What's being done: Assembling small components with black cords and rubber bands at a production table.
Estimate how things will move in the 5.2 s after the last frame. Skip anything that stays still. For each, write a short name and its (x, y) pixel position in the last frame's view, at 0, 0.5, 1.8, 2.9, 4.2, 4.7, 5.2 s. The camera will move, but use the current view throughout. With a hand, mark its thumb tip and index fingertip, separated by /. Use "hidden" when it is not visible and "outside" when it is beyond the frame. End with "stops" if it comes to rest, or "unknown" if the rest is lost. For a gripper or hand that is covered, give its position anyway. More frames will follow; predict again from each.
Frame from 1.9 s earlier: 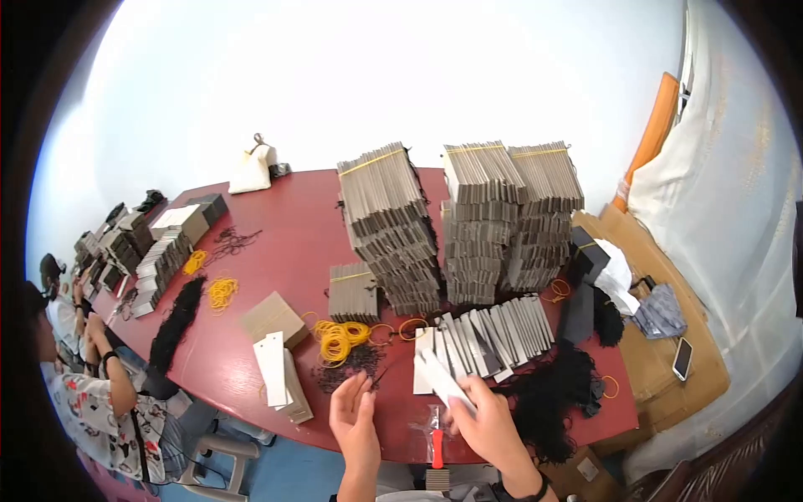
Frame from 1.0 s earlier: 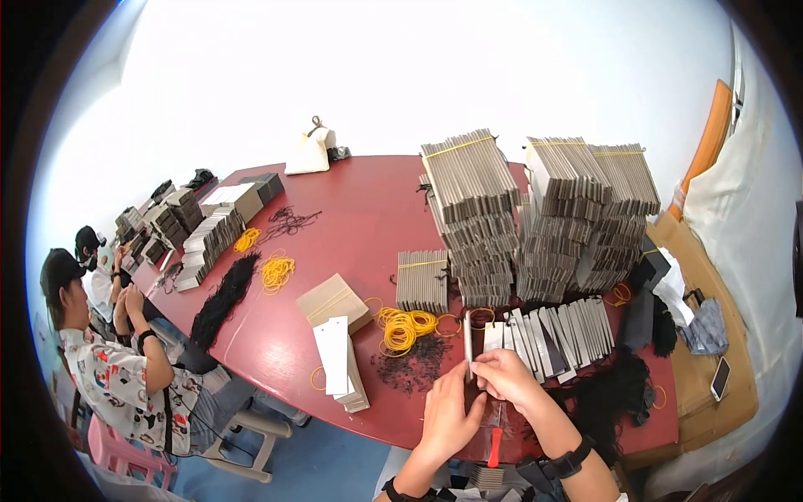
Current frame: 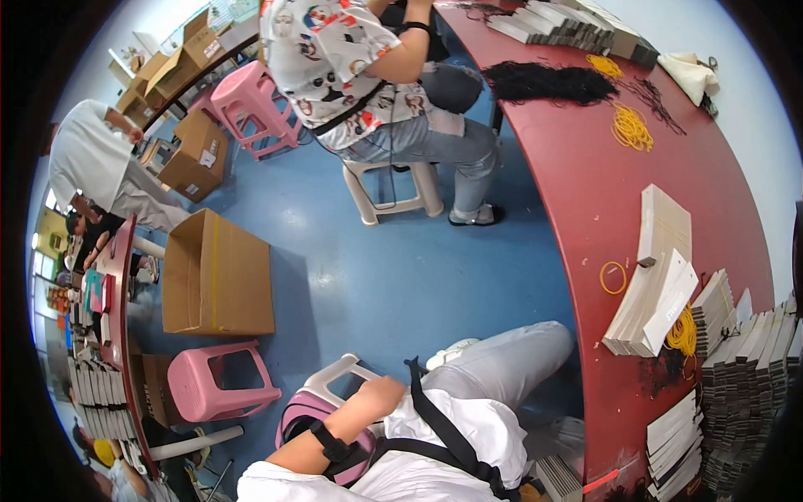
right hand: outside outside (393, 483)/(380, 470) outside (623, 474)/(635, 477) (645, 479)/(649, 480) (663, 430)/(685, 409)

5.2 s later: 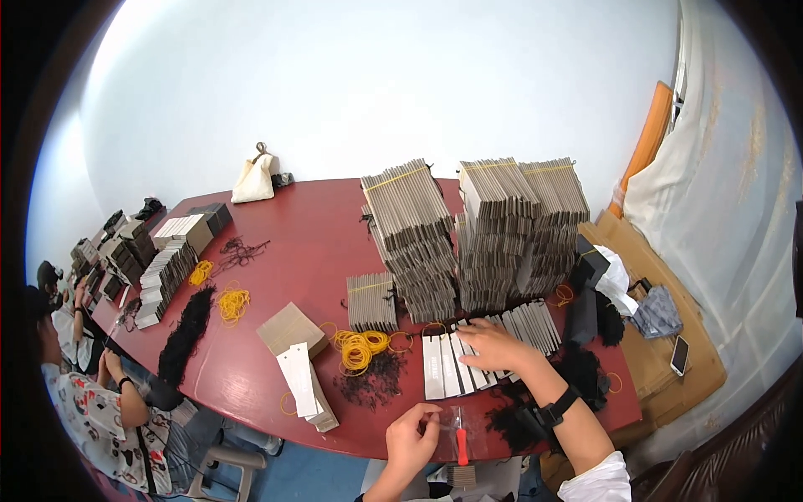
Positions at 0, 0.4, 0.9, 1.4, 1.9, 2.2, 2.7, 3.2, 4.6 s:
left hand: (435, 417)/(435, 411) (425, 414)/(429, 410) (389, 418)/(392, 413) (388, 405)/(383, 399) (408, 410)/(402, 412) (441, 423)/(438, 422) (450, 433)/(446, 417) (451, 436)/(446, 416) (450, 419)/(451, 420)
right hand: (464, 362)/(456, 333) (487, 375)/(481, 354) (489, 412)/(493, 407) outside (464, 467)/(458, 458) (469, 437)/(465, 425) (464, 432)/(463, 420) (462, 430)/(461, 428) (460, 421)/(461, 421)

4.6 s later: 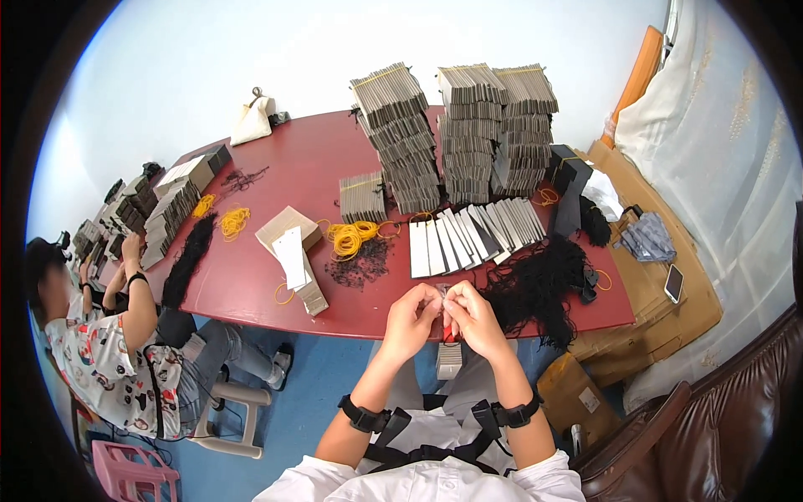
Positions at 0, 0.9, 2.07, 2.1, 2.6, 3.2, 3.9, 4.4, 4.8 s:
thin black cord: (443, 300) (446, 308) (459, 307) (462, 311) (472, 329) (476, 338) (470, 339) (474, 346) (469, 340)
left hand: (437, 301)/(438, 302) (434, 308)/(437, 307) (413, 305)/(412, 307) (423, 312)/(422, 313) (466, 334)/(471, 332) (481, 364)/(486, 358) (464, 339)/(468, 333) (469, 346)/(474, 345) (466, 341)/(468, 343)
right hand: (446, 302)/(448, 303) (456, 306)/(457, 307) (532, 317)/(531, 313) (525, 318)/(525, 314) (481, 334)/(486, 328) (496, 346)/(481, 338) (463, 349)/(478, 343) (459, 355)/(479, 343) (465, 347)/(475, 335)

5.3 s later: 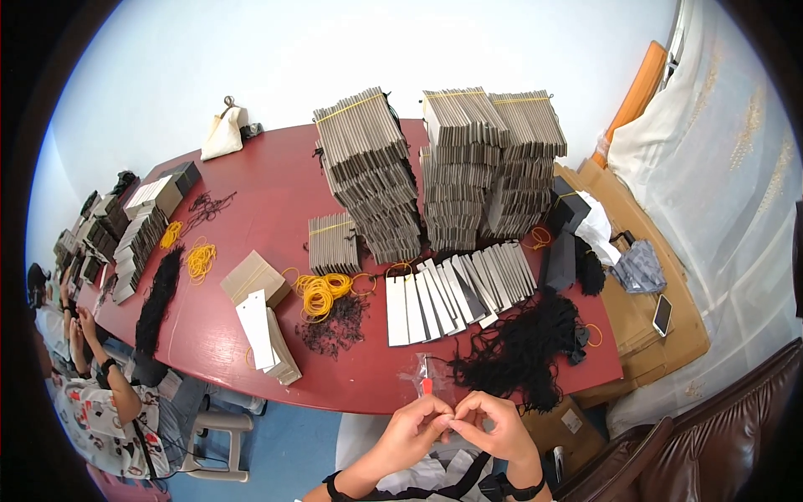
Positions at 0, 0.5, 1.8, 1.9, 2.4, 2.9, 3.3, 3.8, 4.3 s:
thin black cord: (452, 418) (460, 423) (458, 424) (458, 424) (458, 426) (464, 406) (465, 391) (461, 409) (461, 424)
left hand: (448, 418)/(450, 417) (453, 428)/(456, 426) (450, 428)/(455, 426) (450, 429)/(454, 427) (450, 428)/(455, 428) (450, 401)/(449, 401) (450, 392)/(459, 392) (471, 418)/(473, 412) (462, 430)/(466, 425)
right hand: (452, 424)/(458, 418) (470, 421)/(466, 418) (467, 421)/(465, 417) (467, 421)/(464, 416) (464, 423)/(462, 416) (476, 405)/(480, 402) (480, 397)/(484, 395) (484, 403)/(486, 401) (475, 423)/(476, 418)

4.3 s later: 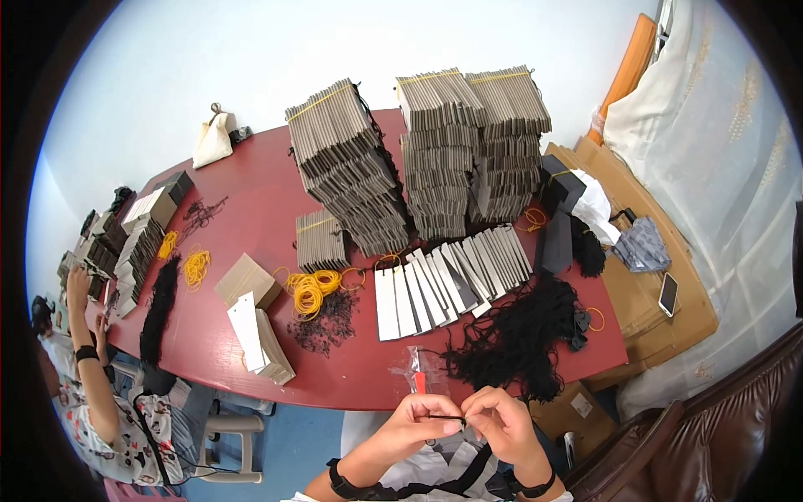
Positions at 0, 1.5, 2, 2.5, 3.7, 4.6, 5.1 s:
thin black cord: (453, 419) (445, 413) (448, 398) (445, 402) (452, 405) (455, 410) (457, 412)
left hand: (453, 426)/(458, 421) (452, 418)/(455, 410) (452, 399)/(449, 390) (445, 404)/(448, 400) (445, 409)/(453, 401) (450, 413)/(455, 408) (452, 417)/(458, 411)
right hand: (468, 418)/(469, 413) (468, 415)/(469, 407) (465, 399)/(472, 392) (463, 407)/(464, 398) (470, 408)/(468, 396) (467, 413)/(470, 403) (471, 413)/(472, 405)

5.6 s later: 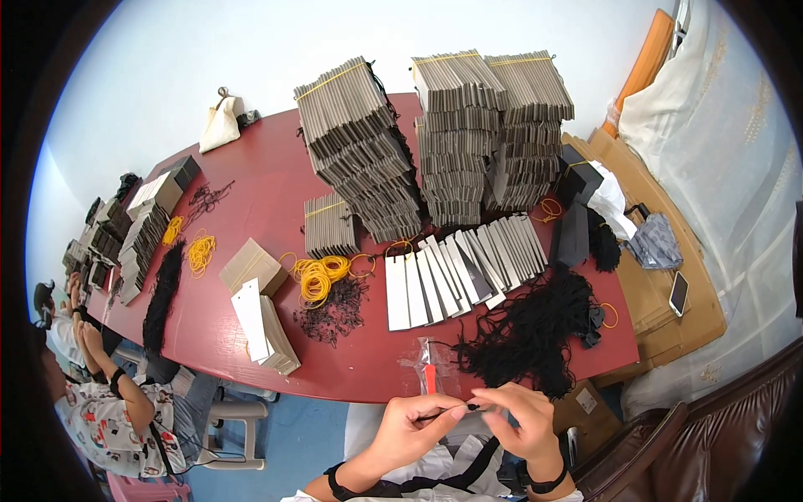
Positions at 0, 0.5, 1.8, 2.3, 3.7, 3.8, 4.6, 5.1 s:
thin black cord: (467, 408) (459, 407) (441, 421) (438, 435) (445, 429) stops
left hand: (458, 414)/(464, 408) (450, 407)/(449, 394) (389, 398)/(398, 399) (390, 424)/(395, 405) (416, 436)/(426, 432) (418, 435)/(426, 432) (427, 443)/(428, 439) (432, 441)/(428, 436)
right hand: (477, 414)/(480, 394) (474, 414)/(477, 404) (483, 427)/(484, 422) (479, 441)/(479, 437) (458, 434)/(456, 431) (458, 433)/(456, 430) (458, 434)/(457, 431) (466, 431)/(465, 428)

